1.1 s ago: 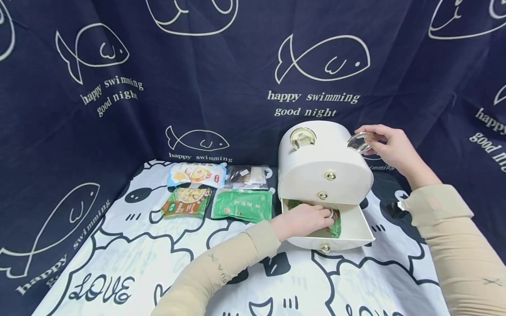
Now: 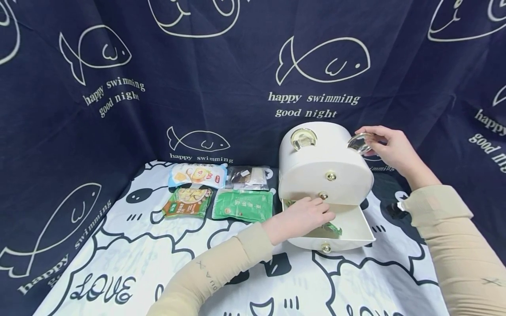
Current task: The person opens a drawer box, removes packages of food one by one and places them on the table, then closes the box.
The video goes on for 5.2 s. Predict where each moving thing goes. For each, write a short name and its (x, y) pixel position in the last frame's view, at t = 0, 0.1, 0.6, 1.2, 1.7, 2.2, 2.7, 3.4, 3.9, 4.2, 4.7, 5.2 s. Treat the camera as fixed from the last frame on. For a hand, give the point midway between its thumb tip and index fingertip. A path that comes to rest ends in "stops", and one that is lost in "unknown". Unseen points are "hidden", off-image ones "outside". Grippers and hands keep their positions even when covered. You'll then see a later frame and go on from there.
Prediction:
green and red food packet: (324, 226) (325, 226) (329, 225) (333, 226) (331, 226) (325, 226) (305, 221) (270, 217) (254, 216) (246, 217) (242, 221) (240, 226)
left hand: (332, 220) (332, 219) (334, 217) (334, 217) (329, 218) (320, 219) (298, 215) (268, 218) (255, 219) (251, 224) (252, 230) (255, 237)

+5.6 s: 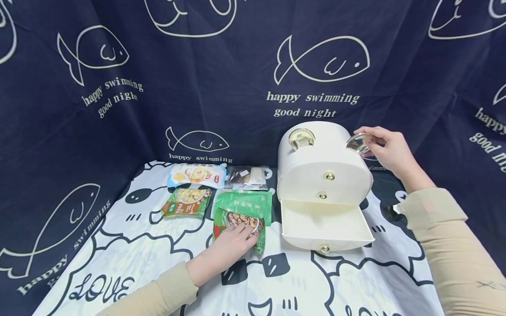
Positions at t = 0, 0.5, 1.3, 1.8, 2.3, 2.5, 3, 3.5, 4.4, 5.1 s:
left hand: (256, 243) (255, 248) (251, 256) (262, 261) (287, 264) (297, 264) (312, 258) (324, 260) (333, 260) (337, 259)

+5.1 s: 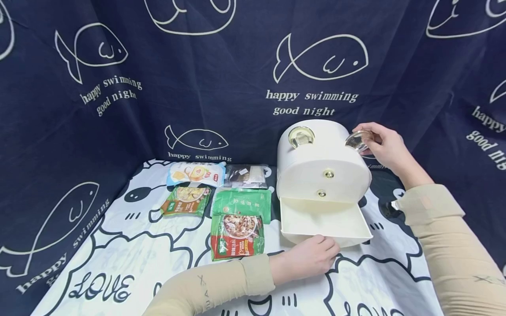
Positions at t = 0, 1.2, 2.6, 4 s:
white drawer with gold knob: (324, 225) (321, 217) (319, 208) (318, 205)
left hand: (336, 256) (331, 239) (327, 224) (327, 217)

